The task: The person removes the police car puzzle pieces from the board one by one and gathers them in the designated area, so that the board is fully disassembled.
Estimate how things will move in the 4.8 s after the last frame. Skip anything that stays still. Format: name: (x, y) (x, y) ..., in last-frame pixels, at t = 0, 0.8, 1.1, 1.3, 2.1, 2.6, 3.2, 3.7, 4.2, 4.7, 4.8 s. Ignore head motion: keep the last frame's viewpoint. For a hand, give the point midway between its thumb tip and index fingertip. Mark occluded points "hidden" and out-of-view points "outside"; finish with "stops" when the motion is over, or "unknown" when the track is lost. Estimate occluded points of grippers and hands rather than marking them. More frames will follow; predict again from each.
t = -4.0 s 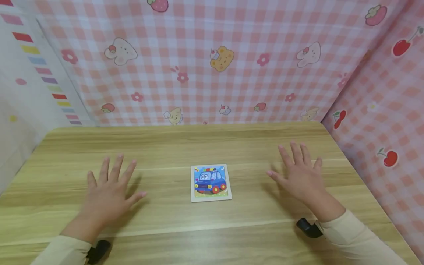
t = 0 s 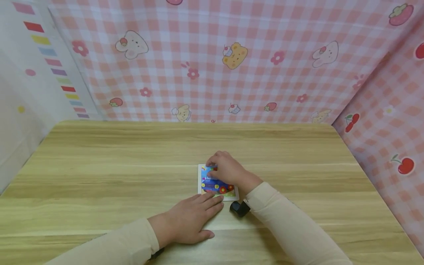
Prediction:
blue corner puzzle piece with yellow streak: (205, 171) (206, 170) (206, 171) (206, 171) (206, 170) (207, 169) (209, 164) (224, 164) (238, 164) (246, 169) (246, 169)
right hand: (206, 169) (206, 169) (206, 169) (206, 169) (207, 168) (206, 167) (209, 161) (223, 160) (237, 161) (244, 164) (244, 164)

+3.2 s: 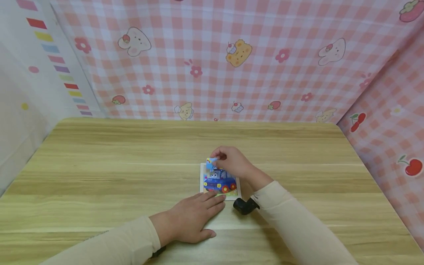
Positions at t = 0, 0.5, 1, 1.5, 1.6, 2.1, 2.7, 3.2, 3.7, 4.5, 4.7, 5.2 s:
blue corner puzzle piece with yellow streak: (211, 163) (226, 163) (241, 164) (248, 168) (249, 168) (251, 170) stops
right hand: (211, 160) (226, 159) (239, 160) (247, 163) (247, 164) (249, 166) (248, 167) (247, 167) (247, 167) (247, 164) (246, 157) (235, 155)

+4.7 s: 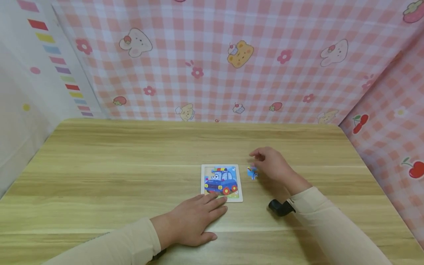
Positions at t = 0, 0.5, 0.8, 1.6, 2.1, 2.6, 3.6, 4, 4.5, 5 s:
puzzle piece with siren lights: (220, 170) (220, 170) (220, 170) (220, 170) (219, 169) (219, 169) (219, 170) (227, 161) (244, 160) (258, 164)
right hand: (247, 159) (236, 156) (227, 160) (217, 168) (217, 169) (218, 167) (217, 166) (225, 158) (243, 156) (255, 160)

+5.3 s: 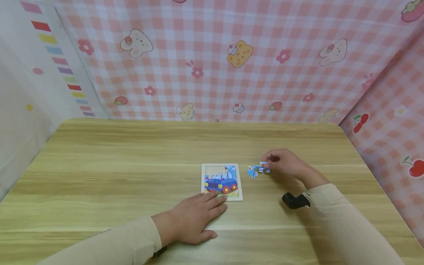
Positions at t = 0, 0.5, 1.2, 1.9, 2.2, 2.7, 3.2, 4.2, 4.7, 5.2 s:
right hand: (260, 163) (263, 166) (264, 168) (264, 169) (264, 169) (263, 167) (255, 159) (231, 165) stops

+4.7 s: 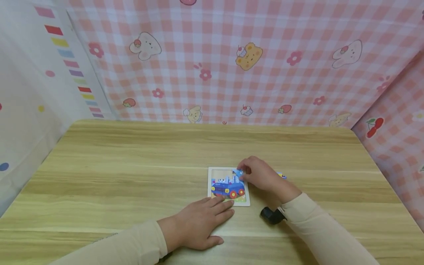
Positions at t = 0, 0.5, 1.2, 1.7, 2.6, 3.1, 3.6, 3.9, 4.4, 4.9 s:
blue corner puzzle piece with white cloud: (238, 174) (238, 173) (237, 173) (241, 170) (274, 161) (288, 165) (295, 171) (296, 174) stops
right hand: (236, 172) (236, 171) (235, 170) (240, 165) (271, 158) (283, 161) (289, 166) (290, 168) (291, 172) (291, 173)

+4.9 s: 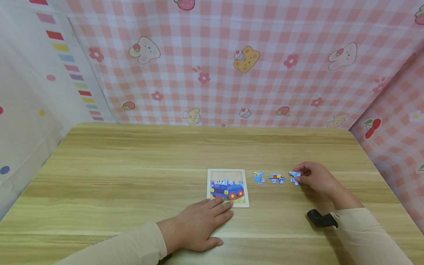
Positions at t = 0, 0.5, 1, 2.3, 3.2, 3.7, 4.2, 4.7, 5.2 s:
right hand: (289, 174) (289, 174) (289, 170) (233, 170) (216, 182) (214, 183) (214, 183) (215, 181) (216, 178)

